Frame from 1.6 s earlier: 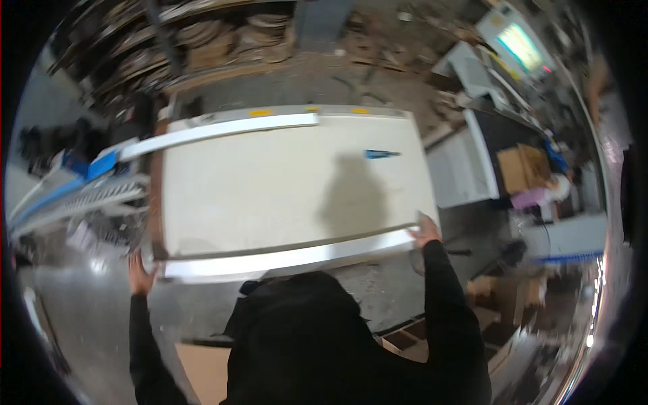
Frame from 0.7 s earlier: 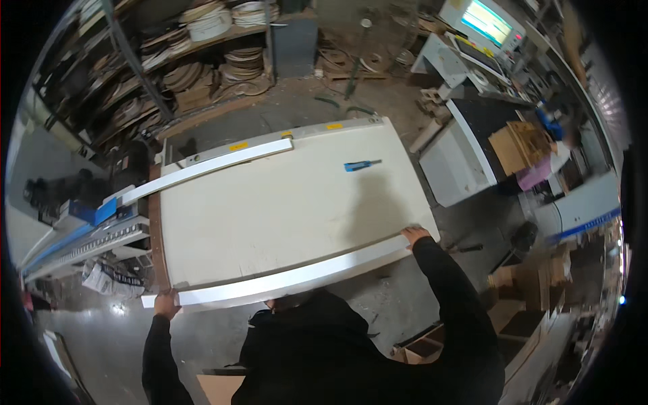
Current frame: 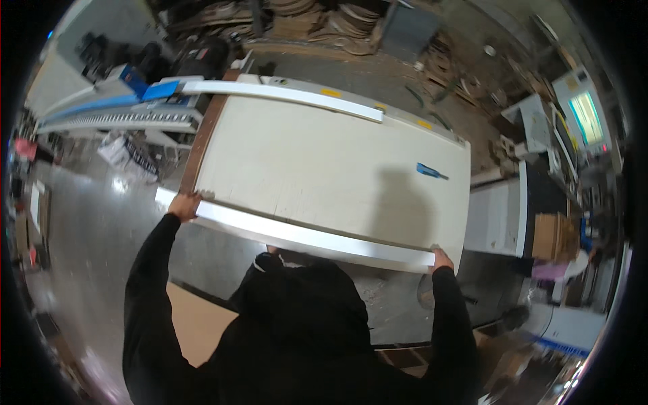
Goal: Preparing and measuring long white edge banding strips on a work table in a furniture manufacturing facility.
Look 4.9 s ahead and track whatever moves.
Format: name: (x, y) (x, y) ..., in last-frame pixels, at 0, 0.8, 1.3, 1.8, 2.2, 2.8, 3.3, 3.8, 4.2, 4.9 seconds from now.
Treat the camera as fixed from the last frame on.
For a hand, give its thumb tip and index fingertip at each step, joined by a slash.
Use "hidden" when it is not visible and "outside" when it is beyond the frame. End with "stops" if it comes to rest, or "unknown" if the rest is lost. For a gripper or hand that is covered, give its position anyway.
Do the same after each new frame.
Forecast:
long white strip stack: (299, 236) (296, 240) (328, 243) (328, 243) (328, 243) (328, 243) (328, 243) (320, 248) (310, 243) (308, 236)
long white strip: (258, 90) (258, 90) (309, 94) (342, 116) (354, 147) (395, 221) (379, 263) (367, 256) (347, 246) (291, 232)
left hand: (195, 216)/(198, 199) (199, 222)/(203, 202) (270, 125)/(268, 99) (289, 120)/(294, 101) (307, 157)/(307, 140) (263, 214)/(269, 193) (222, 241)/(226, 222) (221, 228)/(227, 204) (216, 224)/(219, 204) (172, 189)/(161, 188)
right hand: (429, 266)/(434, 250) (388, 268)/(401, 249) (353, 284)/(363, 275) (331, 314)/(340, 311) (350, 294)/(357, 291) (341, 222)/(361, 195) (373, 250)/(376, 249) (378, 263)/(389, 237) (411, 263)/(414, 247) (456, 252)/(464, 248)

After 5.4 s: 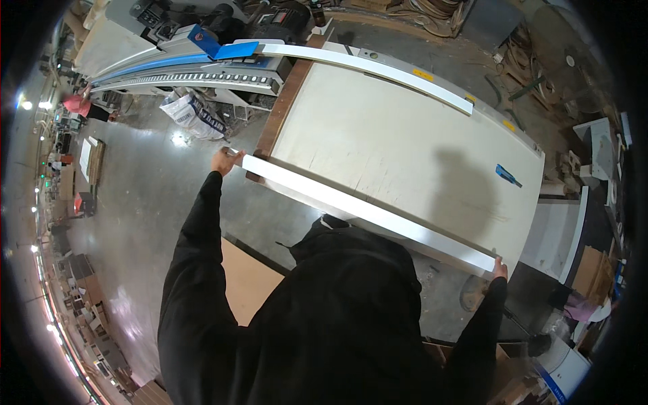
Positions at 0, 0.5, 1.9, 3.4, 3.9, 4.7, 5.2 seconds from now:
long white strip stack: (370, 215) (371, 211) (350, 207) (427, 237) (405, 223) stops
long white strip: (370, 212) (370, 208) (352, 205) (430, 234) (407, 221) stops
long white strip: hidden hidden hidden (312, 45) (312, 45) (331, 59) (369, 62)
left hand: (244, 151)/(231, 153) (240, 146)/(229, 149) (238, 122)/(231, 119) (355, 162)/(349, 155) (381, 79)/(375, 54) (308, 66)/(310, 52) (353, 73)/(360, 58)
right hand: (496, 255)/(497, 260) (498, 250)/(505, 258) (362, 216)/(372, 198) (495, 254)/(508, 257) (462, 320)/(469, 324) (382, 311)/(384, 312) (382, 313)/(384, 313)

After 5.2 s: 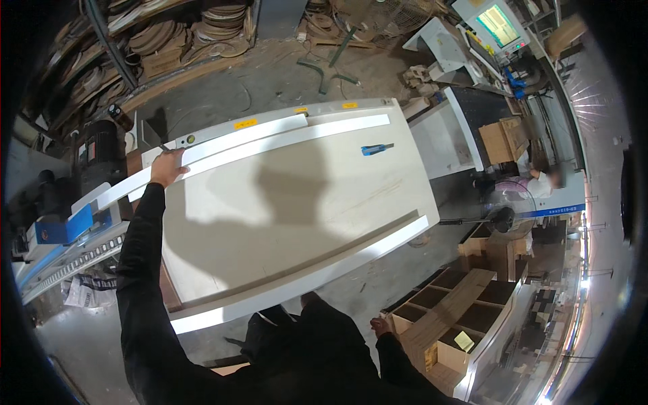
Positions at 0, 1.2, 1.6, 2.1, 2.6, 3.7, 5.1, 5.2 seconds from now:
long white strip stack: (319, 276) (319, 276) (319, 276) (319, 276) (319, 276) (331, 274) (289, 284) (291, 283)
long white strip: (258, 147) (267, 155) (285, 181) (319, 234) (345, 262) (331, 272) hidden hidden
long white strip: (192, 155) (266, 151) (290, 185) (344, 230) (362, 262) (336, 270) hidden hidden
left hand: (185, 171)/(182, 150) (249, 166)/(242, 147) (281, 190)/(272, 168) (271, 255)/(274, 229) (271, 292)/(277, 273) (269, 303)/(261, 284) (143, 316)/(144, 321) (146, 313)/(151, 317)
right hand: (370, 320)/(371, 318) (368, 333)/(370, 331) (383, 278)/(387, 272) (367, 198)/(361, 176) (386, 227)/(383, 216) (353, 266)/(346, 247) (417, 214)/(425, 201) (423, 212)/(428, 202)

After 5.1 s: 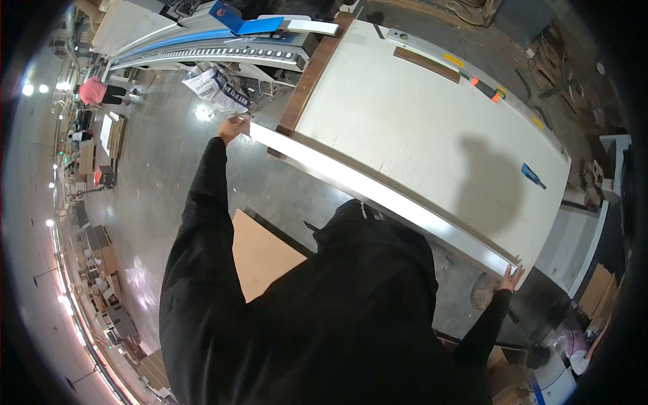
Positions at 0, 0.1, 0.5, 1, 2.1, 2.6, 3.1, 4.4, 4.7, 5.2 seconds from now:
long white strip stack: (385, 197) (387, 198) (381, 196) (386, 198) (397, 207) (389, 204) (455, 242) (451, 236) (378, 202) (380, 197)
left hand: (249, 118)/(244, 125) (255, 117)/(254, 125) (253, 125)/(251, 129) (259, 124)/(257, 132) (251, 116)/(254, 126) (386, 114)/(387, 106) (513, 266)/(506, 259) (505, 251)/(486, 242) (394, 152)/(394, 137) (242, 120)/(240, 124)
right hand: (509, 265)/(522, 264) (513, 269)/(522, 268) (517, 269)/(518, 269) (520, 268)/(517, 268) (513, 264)/(508, 266) (494, 253)/(489, 248) (503, 254)/(495, 259) (493, 268)/(487, 252) (502, 267)/(504, 262) (521, 272)/(513, 266)

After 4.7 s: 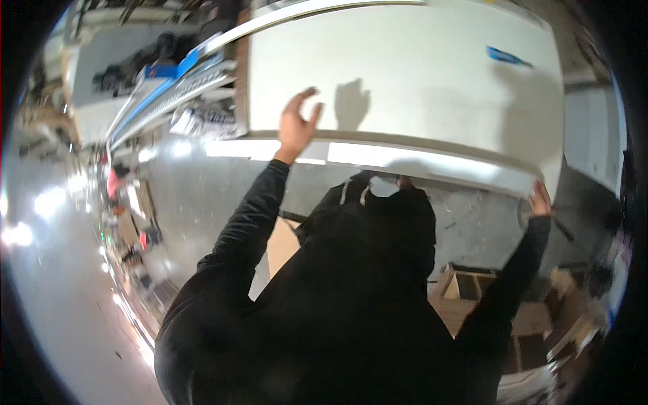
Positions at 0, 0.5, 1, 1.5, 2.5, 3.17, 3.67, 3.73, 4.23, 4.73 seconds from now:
long white strip stack: (380, 157) (321, 143) (329, 146) (326, 146) (294, 220) (270, 302) (247, 317) (243, 316) (238, 333) (270, 341)
left hand: (326, 104)/(321, 91) (222, 136)/(227, 139) (233, 141)/(238, 141) (236, 142)/(241, 137) (237, 243)/(241, 235) (307, 341)/(309, 334) (352, 374)/(351, 371) (349, 374)/(351, 369) (331, 383)/(333, 376) (340, 368)/(351, 359)
right hand: (541, 190)/(544, 183) (560, 191)/(550, 186) (560, 202)/(555, 197) (556, 202)/(552, 197) (560, 122)/(553, 122) (235, 104)/(245, 101) (212, 229)/(217, 227) (212, 238)/(215, 235) (215, 277)/(218, 272) (228, 287)/(232, 280)

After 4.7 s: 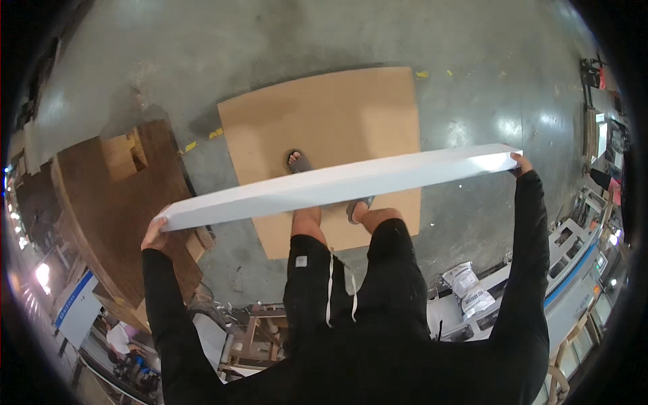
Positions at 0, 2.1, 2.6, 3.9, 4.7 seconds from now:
long white strip stack: (339, 183) (314, 87) (326, 87) (323, 94) (323, 94)
left hand: (164, 218)/(174, 205) (199, 139)/(202, 139) (206, 129)/(210, 128) (238, 189)/(241, 192) (368, 231)/(362, 223)
right hand: (512, 153)/(504, 146) (458, 87)/(451, 92) (457, 87)/(445, 92) (388, 276)/(384, 277) (246, 270)/(243, 266)

